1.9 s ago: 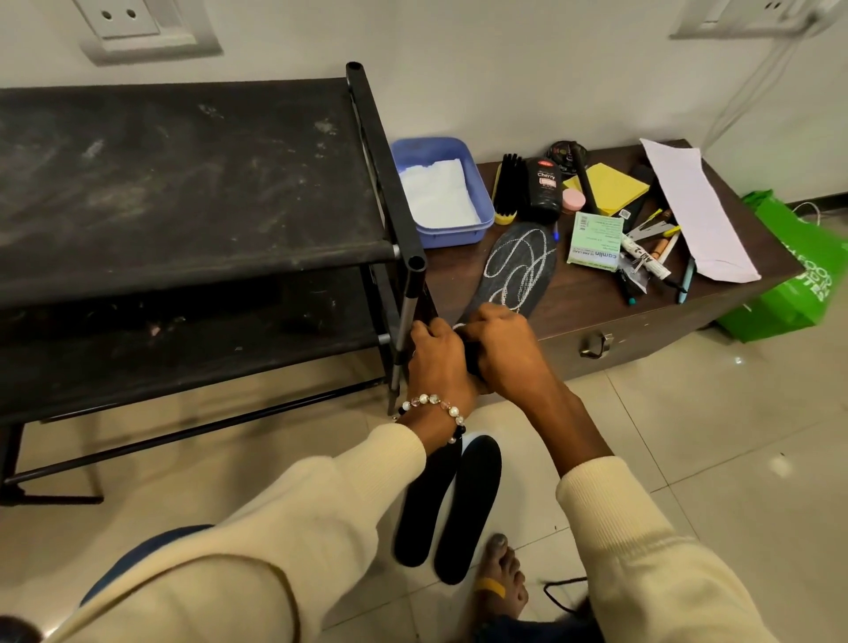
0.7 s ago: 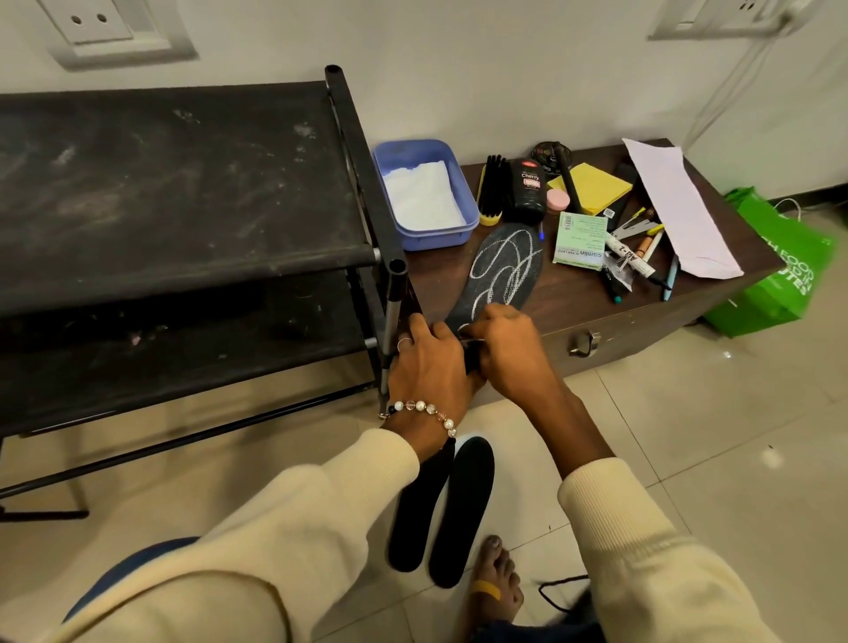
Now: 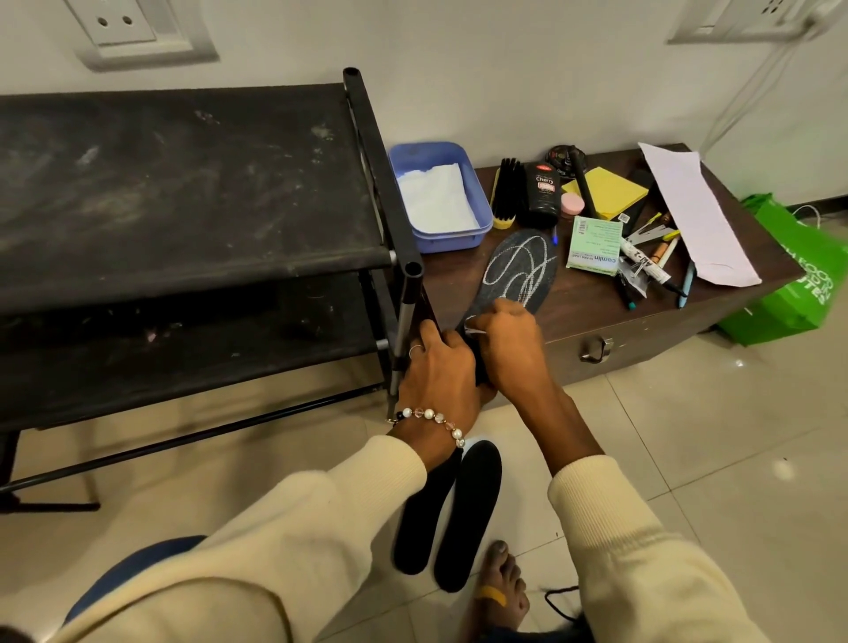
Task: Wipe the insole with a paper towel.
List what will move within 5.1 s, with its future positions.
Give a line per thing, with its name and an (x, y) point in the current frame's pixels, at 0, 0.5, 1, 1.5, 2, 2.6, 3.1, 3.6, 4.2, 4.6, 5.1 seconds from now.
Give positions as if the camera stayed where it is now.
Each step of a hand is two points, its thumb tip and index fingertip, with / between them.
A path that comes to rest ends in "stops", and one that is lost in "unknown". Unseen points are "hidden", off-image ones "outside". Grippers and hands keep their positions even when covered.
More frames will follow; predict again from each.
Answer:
folded white paper towel: (473, 329) (467, 320) (471, 324) (498, 338) (491, 336) (505, 332) (465, 324) (485, 315) (477, 332) (489, 336) (481, 330)
right hand: (490, 330)/(477, 327) (476, 322)/(470, 316) (489, 330)/(476, 323) (509, 339)/(491, 325) (503, 340)/(484, 324) (511, 332)/(498, 316) (485, 327)/(470, 321) (501, 321)/(484, 315) (489, 336)/(473, 321) (501, 341)/(485, 328) (489, 335)/(477, 321)

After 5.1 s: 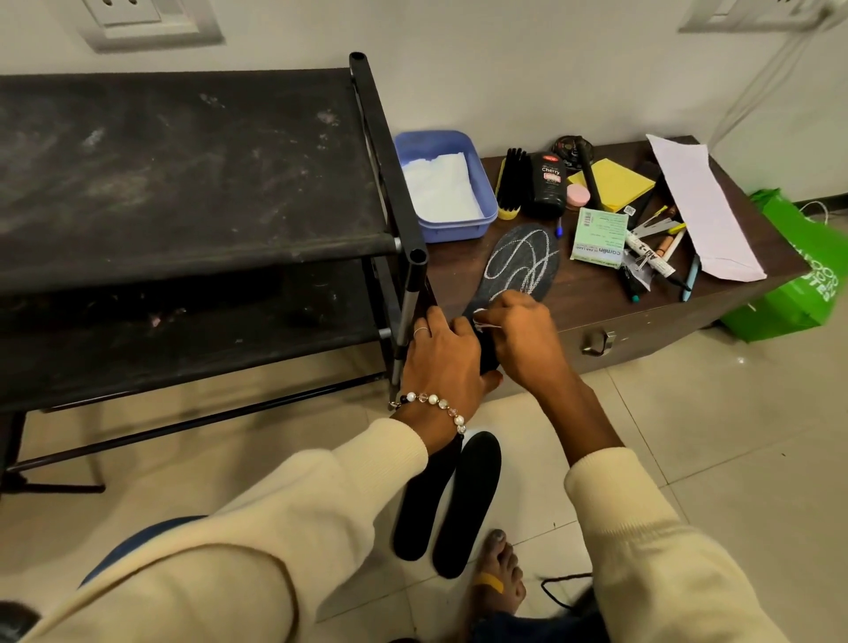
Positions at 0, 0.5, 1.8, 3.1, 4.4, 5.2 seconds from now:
folded white paper towel: (484, 321) (481, 308) (486, 316) (514, 323) (515, 313) (507, 302)
left hand: (502, 370)/(457, 319) (500, 371)/(457, 324) (501, 368)/(455, 323) (463, 391)/(465, 360) (495, 361)/(480, 339) (495, 355)/(480, 333)
right hand: (491, 326)/(479, 312) (500, 309)/(485, 306) (510, 312)/(491, 304) (524, 322)/(508, 308) (524, 314)/(513, 300) (519, 307)/(510, 295)

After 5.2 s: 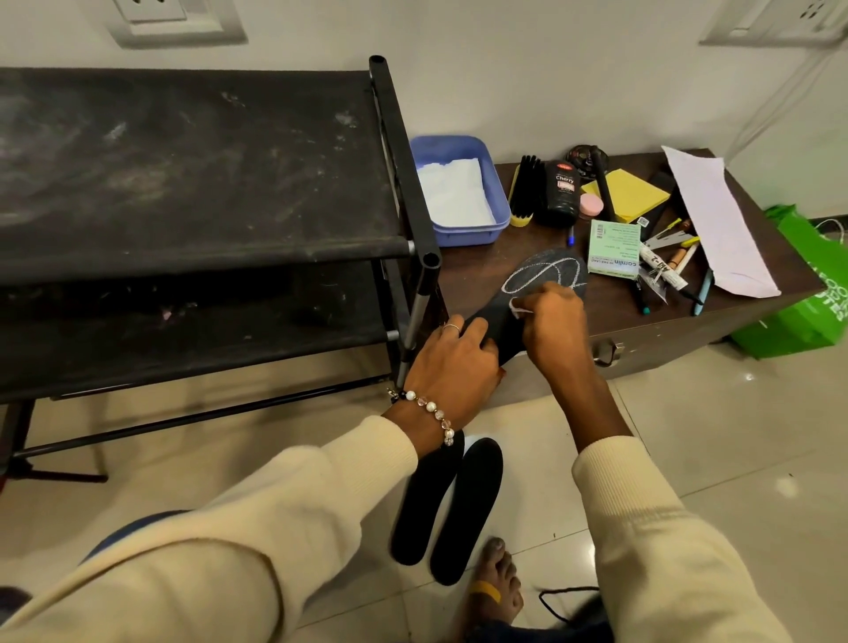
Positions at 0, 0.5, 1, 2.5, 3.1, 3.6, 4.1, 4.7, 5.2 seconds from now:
folded white paper towel: (517, 309) (492, 303) (503, 301) (522, 332) (539, 329) (549, 315) (519, 309) (526, 297) (514, 293)
left hand: (503, 361)/(489, 339) (502, 362)/(491, 338) (502, 361)/(491, 337) (495, 345)/(487, 334) stops
right hand: (529, 314)/(521, 302) (515, 305)/(505, 300) (521, 300)/(508, 288) (537, 338)/(519, 324) (554, 335)/(538, 322) (562, 324)/(547, 307) (529, 312)/(523, 296) (537, 305)/(527, 289) unknown

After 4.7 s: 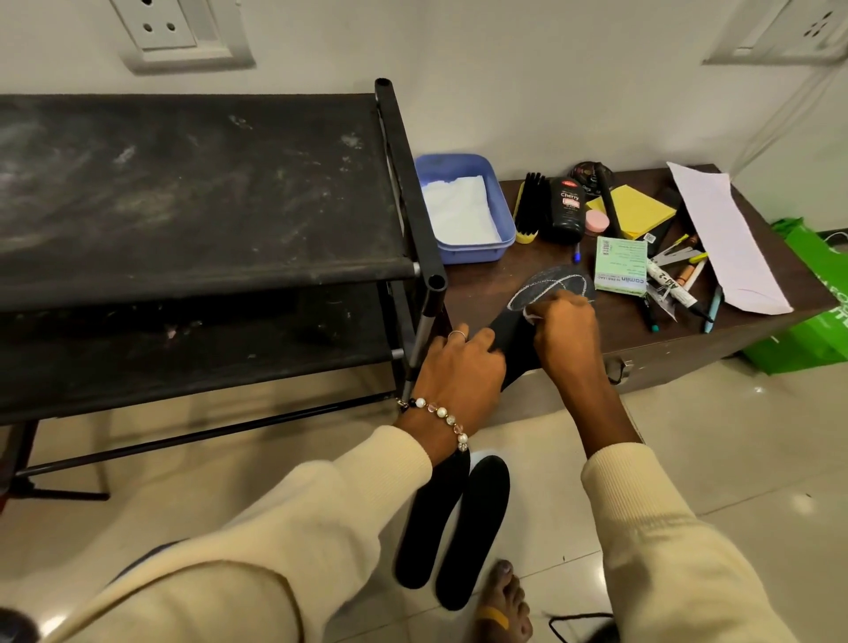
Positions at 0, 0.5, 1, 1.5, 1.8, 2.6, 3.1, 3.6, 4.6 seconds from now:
folded white paper towel: (531, 314) (519, 311) (507, 307) (534, 318) (518, 327) (539, 341) (545, 345) (567, 328) (544, 320)

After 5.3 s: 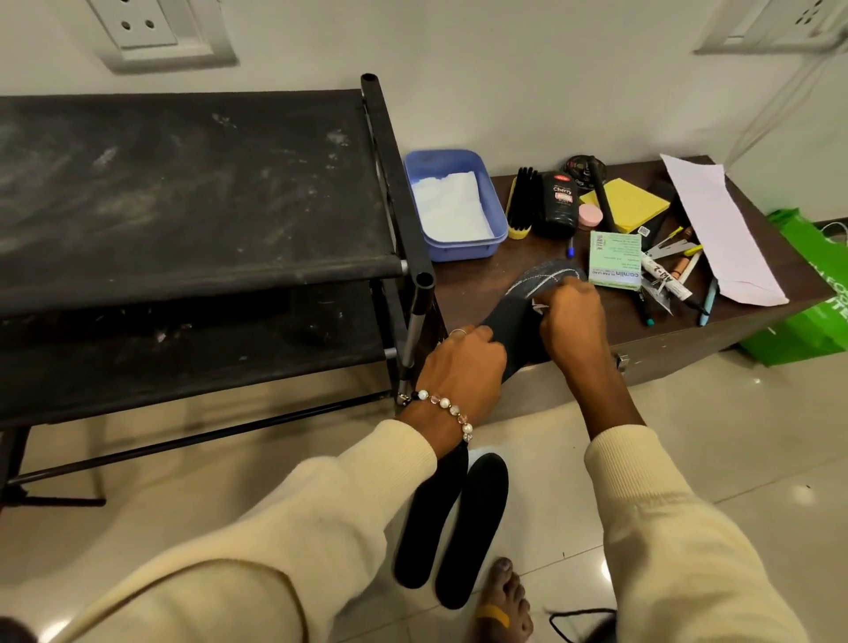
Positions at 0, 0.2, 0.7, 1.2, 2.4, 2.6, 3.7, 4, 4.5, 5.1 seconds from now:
dark insole with chalk scribbles: (511, 327) (510, 329) (507, 330) (511, 327) (509, 328) (509, 327) (528, 317) (526, 316) (530, 318) (526, 323)
folded white paper towel: (539, 306) (517, 306) (517, 294) (528, 289) (521, 305) (564, 304) (587, 339) (582, 340) (583, 297) (588, 321)
left hand: (491, 357)/(488, 360) (491, 358)/(488, 360) (492, 357)/(491, 359) (492, 359)/(493, 357) (493, 353)/(490, 351) (495, 358)/(492, 349) (536, 343)/(510, 323) (536, 343)/(510, 323) (537, 343)/(513, 323) (531, 371)/(505, 329)
right hand: (547, 309)/(543, 293) (533, 310)/(519, 293) (535, 301)/(519, 286) (543, 297)/(531, 280) (533, 308)/(517, 291) (576, 310)/(564, 294) (575, 329)/(562, 317) (569, 331)/(558, 322) (592, 300)/(587, 286) (586, 312)/(570, 301)

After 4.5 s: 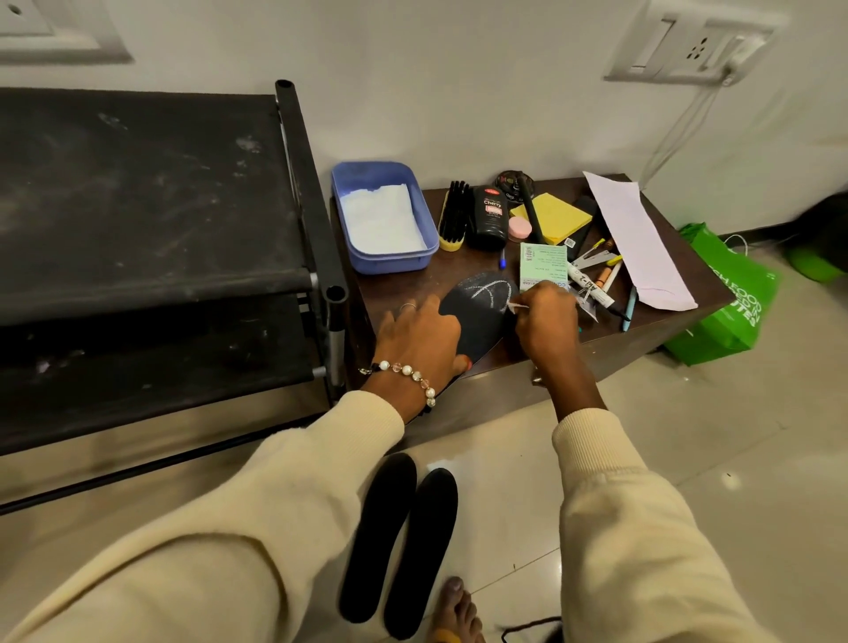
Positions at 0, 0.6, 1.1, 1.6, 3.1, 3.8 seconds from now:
dark insole with chalk scribbles: (462, 329) (459, 334) (457, 344) stops
folded white paper towel: (515, 306) (520, 329) (504, 326) (499, 321) (484, 301) (472, 296)
left hand: (469, 354)/(446, 335) (464, 383)/(439, 341) (472, 387)/(440, 345) (453, 357)/(441, 347) (436, 356)/(436, 360) (451, 359)/(439, 353)
right hand: (523, 309)/(520, 296) (518, 321)/(503, 310) (510, 325)/(492, 314) (506, 321)/(490, 310) (494, 303)/(486, 293) (485, 301)/(469, 285)

